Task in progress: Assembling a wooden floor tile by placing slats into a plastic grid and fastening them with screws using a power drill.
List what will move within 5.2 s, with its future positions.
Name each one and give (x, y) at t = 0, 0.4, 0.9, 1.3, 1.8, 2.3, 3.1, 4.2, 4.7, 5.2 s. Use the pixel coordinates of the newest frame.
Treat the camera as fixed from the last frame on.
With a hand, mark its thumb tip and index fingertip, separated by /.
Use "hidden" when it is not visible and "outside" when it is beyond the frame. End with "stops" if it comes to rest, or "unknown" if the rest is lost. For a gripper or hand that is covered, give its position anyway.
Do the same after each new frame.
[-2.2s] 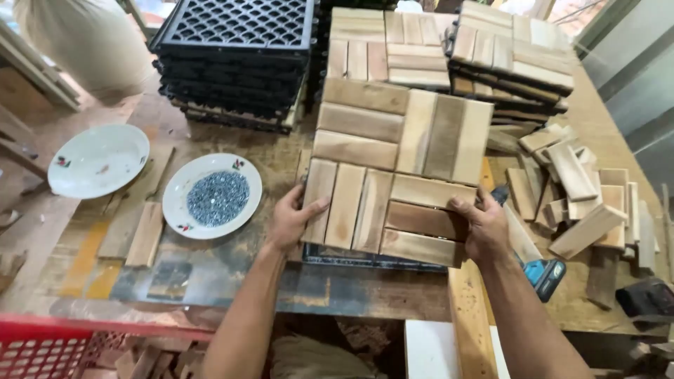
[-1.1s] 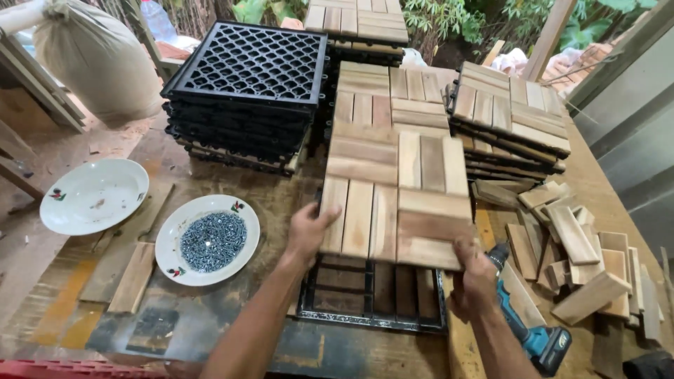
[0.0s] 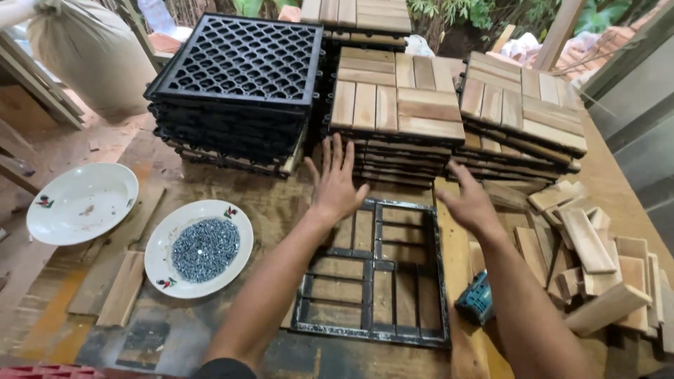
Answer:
teal cordless drill: (479, 298) (513, 315) (509, 309) (517, 293) (518, 289) (518, 289) (518, 289) (518, 289) (519, 295) (526, 312)
pale yellow wooden slat: (608, 310) (608, 310) (608, 310) (608, 310) (655, 303) (397, 262) (382, 287) (391, 312) stops
left hand: (367, 188)/(350, 143) (370, 275)/(350, 230) (387, 289)/(364, 251) (383, 283)/(360, 247) (383, 279)/(366, 249) (371, 269)/(361, 251) (366, 266)/(360, 249) (371, 267)/(363, 246) (436, 294)/(413, 261) (394, 271)/(402, 252)
right hand: (436, 192)/(450, 162) (452, 314)/(474, 273) (501, 328)/(508, 277) (518, 312)/(521, 266) (657, 306)/outside (403, 280)/(402, 247) (367, 305)/(380, 280) (386, 258)/(398, 238) (539, 337)/(515, 292) (578, 258)/(600, 251)

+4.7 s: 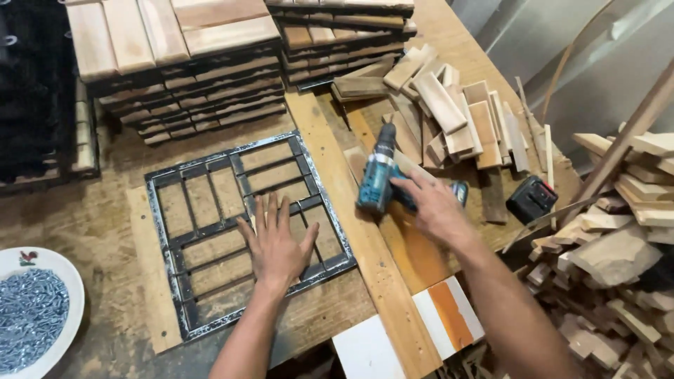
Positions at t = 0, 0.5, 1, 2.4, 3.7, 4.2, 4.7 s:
teal cordless drill: (395, 184) (403, 196) stops
dark brown wooden slat: (439, 102) (434, 106) (287, 231) (297, 245) stops
light streaked wooden slat: (458, 132) (458, 132) (458, 132) (329, 150) (289, 193) stops
grey-brown wooden slat: hidden hidden (453, 130) (453, 130) (453, 130) (456, 118) (296, 150)
left hand: (320, 225)/(287, 201) (270, 222)/(271, 198) (262, 226)/(265, 199) (277, 210)/(257, 190) (271, 229)/(262, 198) (311, 218)/(265, 192) (285, 210)/(240, 191)
right hand: (423, 213)/(391, 183) (435, 123)/(450, 107) (301, 268)/(310, 233) (357, 170)/(347, 146) (289, 236)/(287, 206) (446, 143)/(465, 129) (332, 143)/(321, 133)

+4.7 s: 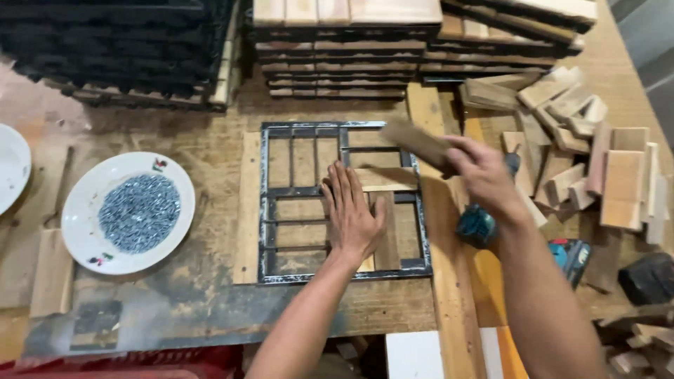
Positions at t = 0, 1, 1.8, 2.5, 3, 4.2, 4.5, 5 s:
grey-brown wooden slat: (419, 145) (381, 157) (375, 158) (368, 159) (377, 159) stops
orange-tan wooden slat: (623, 189) (623, 189) (623, 189) (623, 189) (622, 191) (369, 135) (379, 136) (379, 138)
left hand: (382, 200)/(349, 167) (379, 211)/(354, 168) (383, 204)/(352, 169) (383, 215)/(358, 170) (387, 210)/(365, 168) (388, 208)/(363, 170) (392, 210)/(362, 174) (388, 211)/(359, 182)
right hand: (453, 149)/(445, 135) (371, 177)/(380, 156) (398, 163)/(406, 157) (373, 185)/(378, 153) (592, 220)/(634, 198) (374, 144)/(375, 131) (338, 146)/(337, 122) (340, 164)/(341, 136)

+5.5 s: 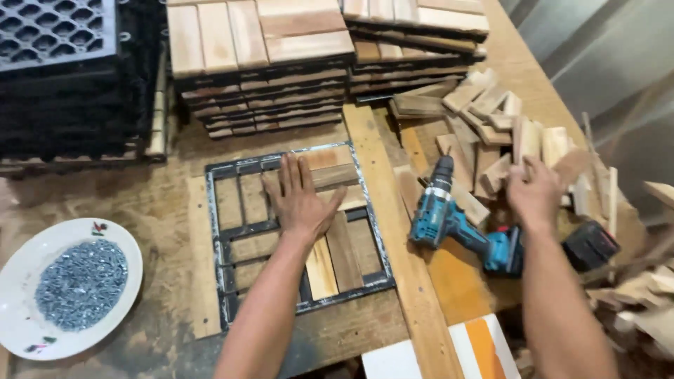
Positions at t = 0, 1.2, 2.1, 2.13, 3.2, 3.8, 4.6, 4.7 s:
cream wooden slat: (527, 144) (355, 240) (362, 238) stops
reddish-brown wooden slat: (567, 171) (567, 171) (567, 171) (567, 171) (567, 171) (567, 171) (560, 177) (554, 177)
pale beige wooden slat: (469, 203) (469, 203) (469, 203) (469, 203) (469, 203) (461, 196) (381, 228) (381, 233)
left hand: (347, 187)/(301, 155) (319, 182)/(289, 156) (300, 190)/(283, 166) (302, 190)/(283, 166) (295, 203)/(275, 164) (399, 256)/(372, 212) (378, 219)/(385, 222) (380, 220)/(391, 232)
right hand: (520, 168)/(526, 158) (349, 286)/(350, 254) (345, 155)/(354, 159) (345, 157)/(354, 161) (307, 234)/(327, 192) (461, 217)/(475, 200) (535, 188)/(574, 185) (536, 185)/(572, 181)

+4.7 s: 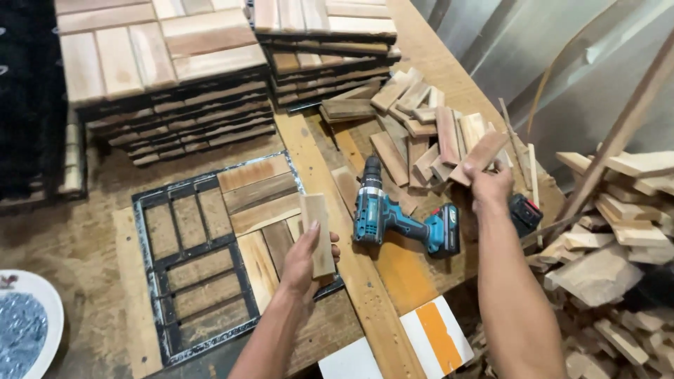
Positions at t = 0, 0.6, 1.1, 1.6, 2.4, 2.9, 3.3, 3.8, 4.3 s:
reddish-brown wooden slat: (479, 158) (319, 217) (173, 268) (192, 263) (186, 265) stops
pale beige wooden slat: (317, 234) (270, 237) (93, 276) (144, 273) (186, 297) (193, 291) stops
pinkish wooden slat: (448, 135) (448, 135) (448, 135) (448, 135) (448, 135) (448, 135) (446, 132) (443, 154) (285, 246)
left hand: (313, 222)/(329, 232) (260, 233)/(280, 228) (108, 268)/(117, 269) (154, 287)/(156, 278) (221, 320)/(208, 282) (249, 331)/(228, 277) (295, 301)/(260, 242) (346, 262)/(321, 219) (244, 228)/(251, 216)
right hand: (466, 168)/(497, 160) (339, 212)/(314, 219) (201, 276)/(178, 266) (219, 264)/(208, 263) (232, 297)/(226, 286) (247, 285)/(243, 262) (420, 157)/(448, 161) (464, 167)/(468, 163) (326, 263)/(309, 266)

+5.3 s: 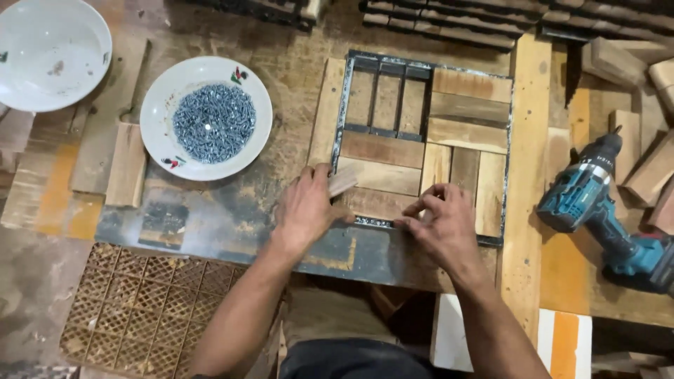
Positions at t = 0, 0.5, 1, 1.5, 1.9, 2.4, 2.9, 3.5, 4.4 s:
pale greyish wooden slat: (339, 182) (390, 213) (456, 135) (418, 115) (420, 103) (425, 91) stops
tan wooden slat: (653, 171) (653, 171) (653, 171) (653, 171) (653, 171) (653, 171) (653, 171) (664, 128) (392, 93)
left hand: (350, 223)/(329, 176) (401, 211)/(373, 159) (408, 209)/(355, 146) (400, 128)/(396, 96) (405, 105)/(408, 80) (412, 98)/(414, 75) (426, 115)/(415, 78) (509, 134)/(483, 84) (403, 92)/(389, 58)
right hand: (402, 222)/(410, 217) (405, 244)/(403, 216) (458, 159)/(473, 139) (398, 146)/(423, 123) (404, 145)/(423, 116) (405, 135)/(412, 123) (439, 143)/(434, 137) outside/(648, 143) (369, 137)/(388, 117)

